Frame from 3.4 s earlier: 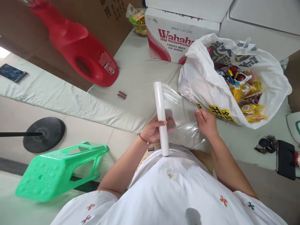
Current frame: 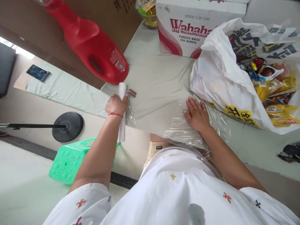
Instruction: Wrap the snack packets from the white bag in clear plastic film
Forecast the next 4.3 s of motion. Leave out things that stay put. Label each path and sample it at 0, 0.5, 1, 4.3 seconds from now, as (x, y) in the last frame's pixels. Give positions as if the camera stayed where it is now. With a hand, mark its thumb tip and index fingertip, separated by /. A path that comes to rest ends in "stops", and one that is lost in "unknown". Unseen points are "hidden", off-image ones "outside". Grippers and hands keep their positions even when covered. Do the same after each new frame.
sheet of clear plastic film: (197, 126) (195, 126) (193, 127) (190, 125)
left hand: (128, 94)/(121, 98) (188, 112)/(188, 111) (186, 118)/(183, 106) (184, 115)/(182, 105)
right hand: (185, 111)/(186, 100) (196, 101)/(191, 91) (209, 117)/(204, 108) unknown

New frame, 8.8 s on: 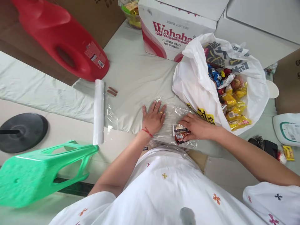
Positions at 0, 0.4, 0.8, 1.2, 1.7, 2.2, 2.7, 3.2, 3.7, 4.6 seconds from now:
sheet of clear plastic film: (172, 124) (172, 124) (172, 124) (172, 124) (172, 124) (172, 123) (171, 122) (173, 126) (173, 128) (175, 130)
brown snack packet with blue-white label: (179, 131) (181, 133) (183, 137) (184, 119) (171, 120) (174, 122) (172, 120) stops
red-brown snack packet: (181, 133) (183, 141) (185, 143) (184, 123) (171, 122) (173, 124) (171, 122) stops
right hand: (183, 140)/(178, 124) (185, 144)/(182, 135) (185, 144)/(181, 136) (186, 122)/(180, 118) (171, 124)/(171, 111) (175, 128)/(169, 117) (171, 127)/(170, 118) (173, 128)/(167, 121) (179, 134)/(173, 126) (181, 148)/(175, 146)

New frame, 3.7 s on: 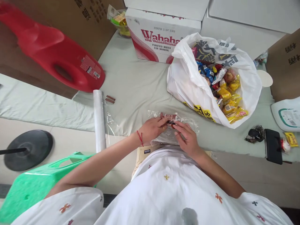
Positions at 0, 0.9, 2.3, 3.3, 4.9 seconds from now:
sheet of clear plastic film: (172, 128) (174, 131) (160, 122) (175, 119) (178, 118)
brown snack packet with blue-white label: (170, 119) (172, 120) (167, 120) (174, 119) (178, 118)
red-brown snack packet: (170, 121) (171, 121) (167, 121) (174, 120) (178, 119)
left hand: (166, 128)/(165, 129) (169, 128)/(174, 125) (146, 123)/(148, 129) (164, 124)/(174, 118) (170, 124)/(180, 123)
right hand: (178, 133)/(172, 125) (182, 146)/(176, 146) (171, 113)/(172, 114) (193, 115)/(193, 112) unknown

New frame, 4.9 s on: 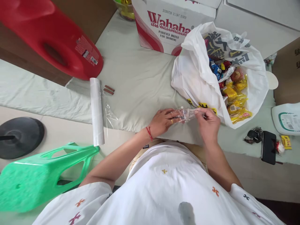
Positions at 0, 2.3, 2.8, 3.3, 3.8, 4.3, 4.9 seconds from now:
roll of clear plastic film: (97, 112) (97, 112) (95, 111) (133, 116) (156, 117) (155, 115) (156, 119)
left hand: (171, 121)/(182, 120) (145, 125)/(146, 122) (102, 116)/(96, 120) (142, 141)/(132, 136) (159, 128)/(156, 133) (160, 126)/(154, 127) (163, 126)/(160, 121)

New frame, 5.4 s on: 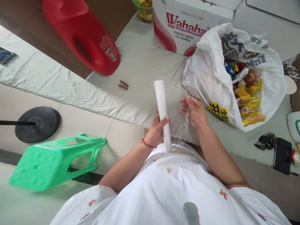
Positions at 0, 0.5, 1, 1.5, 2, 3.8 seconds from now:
roll of clear plastic film: (163, 116) (161, 122) (158, 122) (142, 124) (143, 118) (96, 109)
sheet of clear plastic film: hidden (180, 114) (184, 114) (176, 116) (178, 121) (189, 121)
left hand: (171, 117)/(166, 115) (165, 114)/(161, 111) (164, 114)/(163, 110) (144, 110)/(147, 112) (155, 109)/(153, 98) (106, 87)/(99, 90)
right hand: (186, 94)/(181, 102) (197, 94)/(195, 105) (209, 93)/(206, 103) (206, 105)/(204, 113) (209, 115)/(209, 122) (172, 111)/(175, 100)

